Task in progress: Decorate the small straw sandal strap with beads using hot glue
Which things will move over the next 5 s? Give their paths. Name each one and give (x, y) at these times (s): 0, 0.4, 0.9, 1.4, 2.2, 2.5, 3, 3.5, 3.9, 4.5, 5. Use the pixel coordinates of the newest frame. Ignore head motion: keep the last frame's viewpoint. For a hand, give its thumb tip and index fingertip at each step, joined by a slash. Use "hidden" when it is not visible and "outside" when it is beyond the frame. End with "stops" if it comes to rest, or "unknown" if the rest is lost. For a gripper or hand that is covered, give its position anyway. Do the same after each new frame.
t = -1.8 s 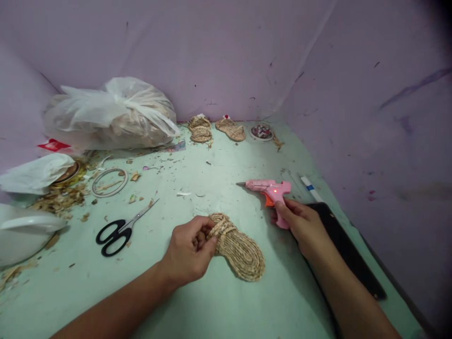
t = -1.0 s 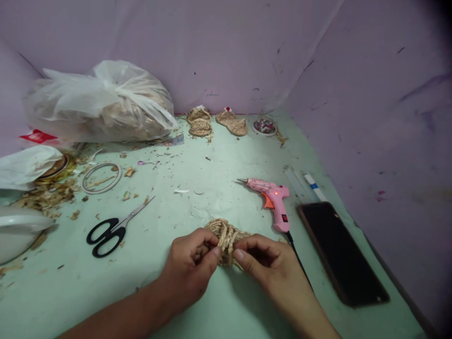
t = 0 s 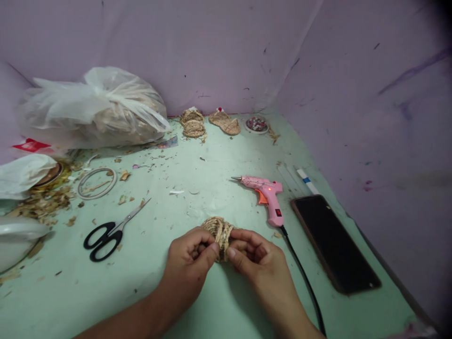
woven straw sandal with crossed straps: (223, 239) (223, 240) (223, 240) (233, 245) (218, 253) (217, 248) (222, 242) (229, 241) (231, 240) stops
left hand: (217, 244)/(214, 257) (218, 245)/(218, 257) (220, 245)/(220, 258) (209, 240)/(209, 240) (196, 235)/(200, 234) (205, 236)/(205, 236) (201, 236)/(204, 238) (217, 255)/(215, 268) stops
right hand: (226, 249)/(229, 236) (226, 248)/(229, 235) (226, 249)/(231, 236) (251, 237)/(247, 234) (242, 230)/(237, 229) (228, 229)/(222, 224) (232, 248)/(227, 252) (229, 254)/(226, 254) (227, 255)/(224, 259) (226, 258)/(228, 256) (228, 256)/(228, 255)

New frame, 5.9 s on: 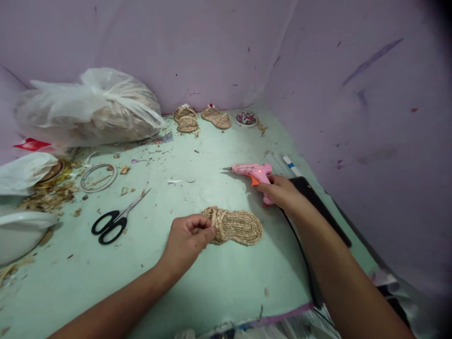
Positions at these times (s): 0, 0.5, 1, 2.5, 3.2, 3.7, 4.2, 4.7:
pink hot glue gun: (257, 173) (303, 253) (281, 258) (255, 164) (250, 171) stops
right hand: (256, 186)/(257, 189) (294, 278)/(282, 264) (277, 288)/(269, 261) (255, 171)/(253, 175) (225, 235)/(222, 232) (228, 232)/(223, 232) (227, 233)/(225, 236) (225, 234)/(221, 234)

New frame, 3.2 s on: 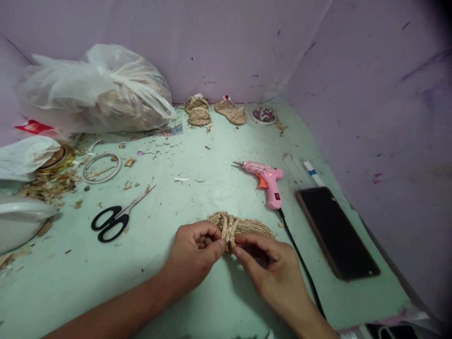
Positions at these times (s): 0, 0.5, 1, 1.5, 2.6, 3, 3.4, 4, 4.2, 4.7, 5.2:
woven straw sandal with crossed straps: (237, 231) (238, 230) (237, 231) (238, 231) (240, 230) (234, 232) (234, 231) (239, 236) (235, 243) (219, 225) (219, 225)
left hand: (226, 243)/(222, 247) (226, 243)/(222, 247) (226, 243)/(222, 248) (227, 243)/(223, 249) (230, 242)/(223, 249) (224, 226)/(220, 240) (233, 228)/(228, 237) (208, 219)/(207, 226) (206, 220)/(210, 216) (193, 223)/(195, 230) (203, 226)/(211, 233)
right hand: (236, 248)/(233, 243) (240, 245)/(235, 244) (239, 246)/(237, 249) (236, 246)/(232, 245) (236, 244)/(234, 245) (242, 233)/(237, 243) (236, 229)/(238, 243) (269, 232)/(266, 221) (257, 250)/(253, 239) (260, 217)/(250, 208) (250, 220)/(234, 206)

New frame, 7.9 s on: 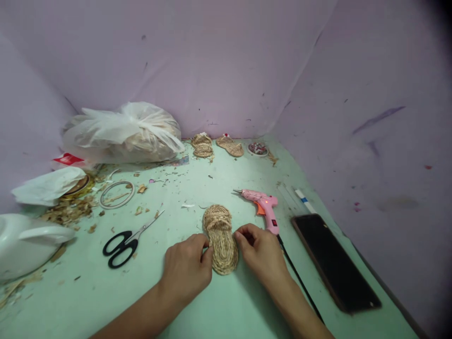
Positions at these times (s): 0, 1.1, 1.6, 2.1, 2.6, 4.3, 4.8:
woven straw sandal with crossed straps: (221, 239) (222, 234) (211, 231) (206, 233) (210, 236) (208, 243) (208, 243)
left hand: (206, 249)/(206, 253) (204, 240)/(205, 240) (213, 237)/(214, 245) (205, 240)/(206, 252) (209, 270)/(216, 263) (180, 232)/(185, 235) (187, 228)/(190, 233)
right hand: (238, 232)/(233, 237) (242, 237)/(239, 230) (225, 253)/(214, 245) (229, 250)/(220, 253) (259, 222)/(261, 215) (216, 273)/(225, 268) unknown

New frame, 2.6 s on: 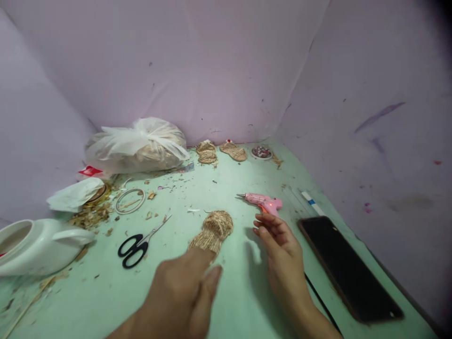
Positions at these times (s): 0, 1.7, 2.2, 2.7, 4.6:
clear plastic cup of colorful beads: (262, 150) (262, 150) (262, 150) (262, 150) (244, 192)
left hand: (211, 269)/(218, 264) (186, 234)/(191, 238) (191, 231)/(196, 236) unknown
right hand: (261, 224)/(263, 217) (217, 271)/(227, 269) unknown

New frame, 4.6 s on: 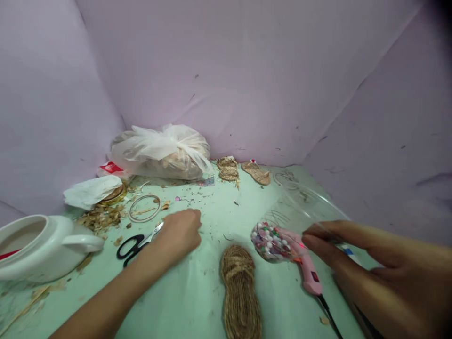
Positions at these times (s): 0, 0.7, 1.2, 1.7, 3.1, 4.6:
clear plastic cup of colorful beads: (288, 231) (233, 197) (196, 224) (197, 228) (193, 220) (193, 224)
left hand: (195, 225)/(195, 230) (194, 195)/(200, 185) unknown
right hand: (301, 242)/(312, 237) (249, 234)/(235, 238) (203, 274)/(196, 268) (279, 229)/(283, 253) (252, 206)/(257, 202) (239, 232)/(233, 233)

